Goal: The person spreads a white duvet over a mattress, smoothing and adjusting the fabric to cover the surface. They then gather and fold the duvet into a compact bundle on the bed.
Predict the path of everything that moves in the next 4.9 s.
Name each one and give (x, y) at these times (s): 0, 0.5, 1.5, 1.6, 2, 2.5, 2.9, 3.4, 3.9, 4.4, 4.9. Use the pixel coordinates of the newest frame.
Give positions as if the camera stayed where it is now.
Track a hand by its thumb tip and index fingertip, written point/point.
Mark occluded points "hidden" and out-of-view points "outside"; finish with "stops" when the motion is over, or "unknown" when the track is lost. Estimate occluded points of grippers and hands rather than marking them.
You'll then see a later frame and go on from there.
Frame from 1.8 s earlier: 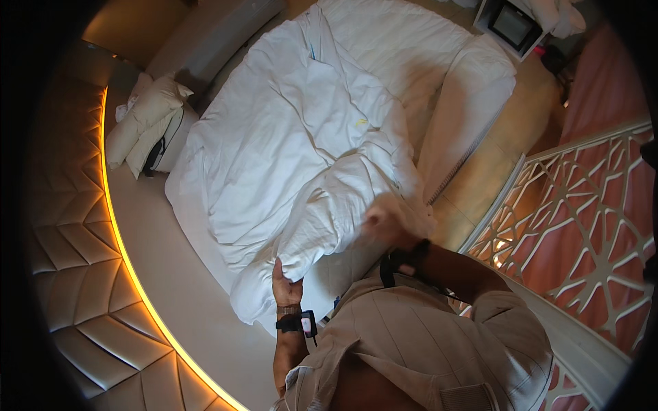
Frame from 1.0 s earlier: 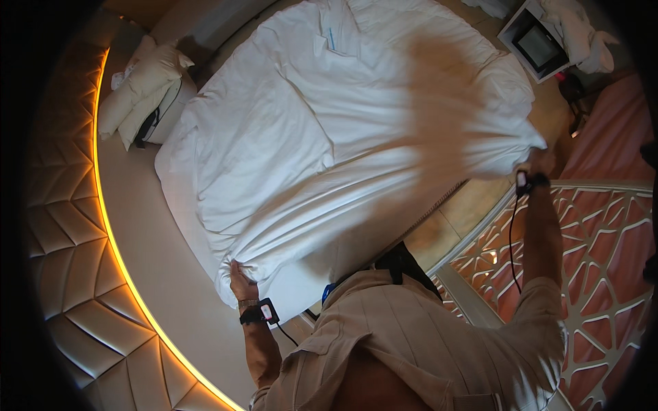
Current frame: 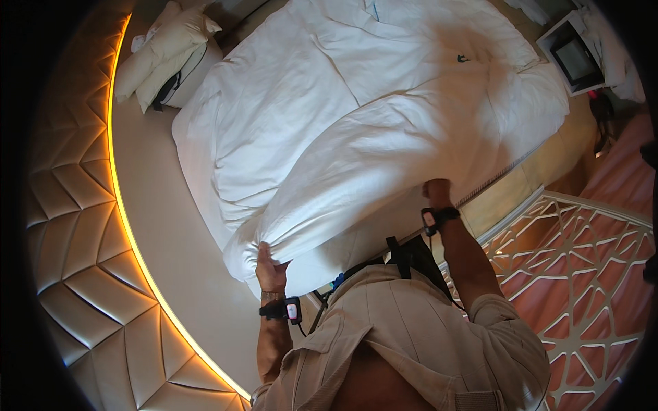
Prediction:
white duvet cover: (350, 123) (343, 128) (359, 133) (363, 133) (352, 126) (356, 123) (368, 115) (386, 95) (356, 92) (382, 72) (394, 67)
left hand: (262, 245)/(271, 238) (270, 230)/(283, 219) (249, 290)/(252, 282) (249, 292)/(252, 284) (214, 293)/(221, 282) (265, 281)/(281, 281) (359, 262)/(360, 263) (398, 220)/(394, 219) (437, 151)/(424, 143) (435, 138)/(430, 137) (397, 106)/(399, 97)
right hand: (425, 170)/(428, 179) (467, 148)/(472, 161) (406, 188)/(412, 175) (407, 189)/(413, 174) (390, 211)/(390, 218) (459, 208)/(461, 212) (474, 161)/(473, 163) (477, 118)/(477, 121) (454, 190)/(450, 184) (446, 121)/(436, 118) (481, 189)/(466, 189)

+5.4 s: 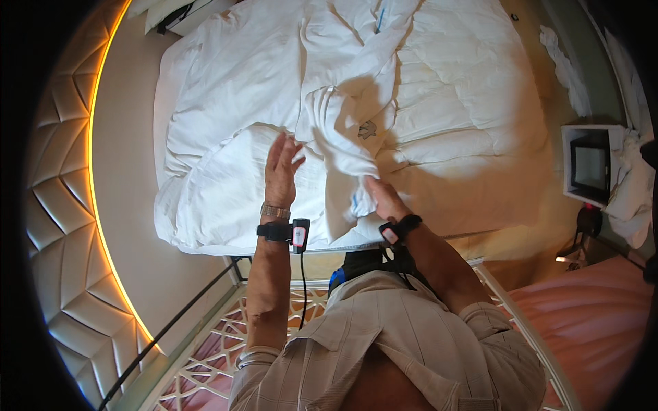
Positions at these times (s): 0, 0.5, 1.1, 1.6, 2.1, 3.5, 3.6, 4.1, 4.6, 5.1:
white duvet cover: (283, 128) (285, 143) (289, 135) (271, 140) (261, 150) (269, 157) (268, 156) (242, 156) (244, 145) (248, 121)
off-white quilted duvet: (458, 108) (458, 108) (458, 108) (458, 108) (458, 108) (458, 108) (458, 108) (398, 104) (367, 98) (375, 93)
left hand: (285, 143)/(288, 134) (368, 242)/(362, 237) (325, 227)/(339, 235) (251, 248)/(258, 237) (309, 234)/(311, 223) (222, 255)/(227, 247) (238, 254)/(235, 249) (243, 243)/(252, 233) (285, 229)/(252, 218) (293, 146)/(285, 143)
right hand: (367, 177)/(357, 178) (400, 166)/(379, 167) (410, 166)/(404, 154) (383, 165)/(373, 175) (339, 202)/(335, 196) (375, 190)/(370, 198) (374, 169)/(368, 170) (298, 143)/(294, 138) (299, 182)/(300, 178) (316, 184)/(316, 183)

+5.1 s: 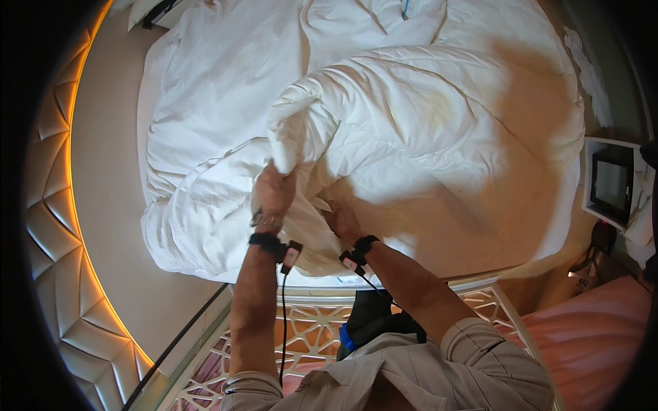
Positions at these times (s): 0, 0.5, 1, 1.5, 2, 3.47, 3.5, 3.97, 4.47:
white duvet cover: (236, 128) (226, 68) (241, 94) (242, 94) (260, 98) (393, 156) (391, 154) (326, 105) (392, 122)
off-white quilted duvet: (411, 103) (373, 103) (368, 115) (381, 146) (436, 150) (484, 40) (484, 38) (465, 58) (455, 14)
left hand: (295, 166)/(284, 160) (164, 203)/(136, 186) (212, 219)/(182, 190) (210, 245)/(188, 218) (250, 234)/(235, 214) (328, 3)/(319, 10) (336, 7)/(320, 13) (430, 139)/(424, 116) (303, 39)/(292, 32)
right hand: (323, 210)/(323, 206) (420, 202)/(419, 196) (372, 169)/(370, 166) (446, 160)/(447, 157) (471, 206)/(472, 203) (437, 130)/(451, 117) (437, 131)/(448, 118) (450, 136)/(443, 136) (476, 124)/(475, 129)

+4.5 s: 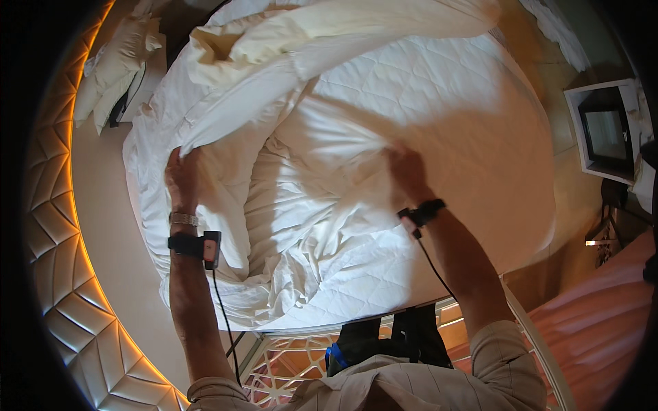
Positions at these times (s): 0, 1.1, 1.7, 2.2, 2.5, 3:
white duvet cover: (288, 195) (314, 176) (321, 197) (316, 221) (256, 247) (243, 269)
off-white quilted duvet: (303, 51) (329, 55) (345, 81) (332, 84) (316, 88) (286, 117)
left hand: (194, 156)/(188, 149) (212, 180)/(214, 168) (267, 179)/(265, 171) (291, 192)/(284, 183) (334, 216)/(331, 211) (205, 211)/(204, 216)
right hand: (389, 150)/(394, 153) (509, 87)/(514, 88) (431, 177)/(429, 181) (516, 249)/(517, 256) (465, 220)/(467, 215) (385, 241)/(387, 240)

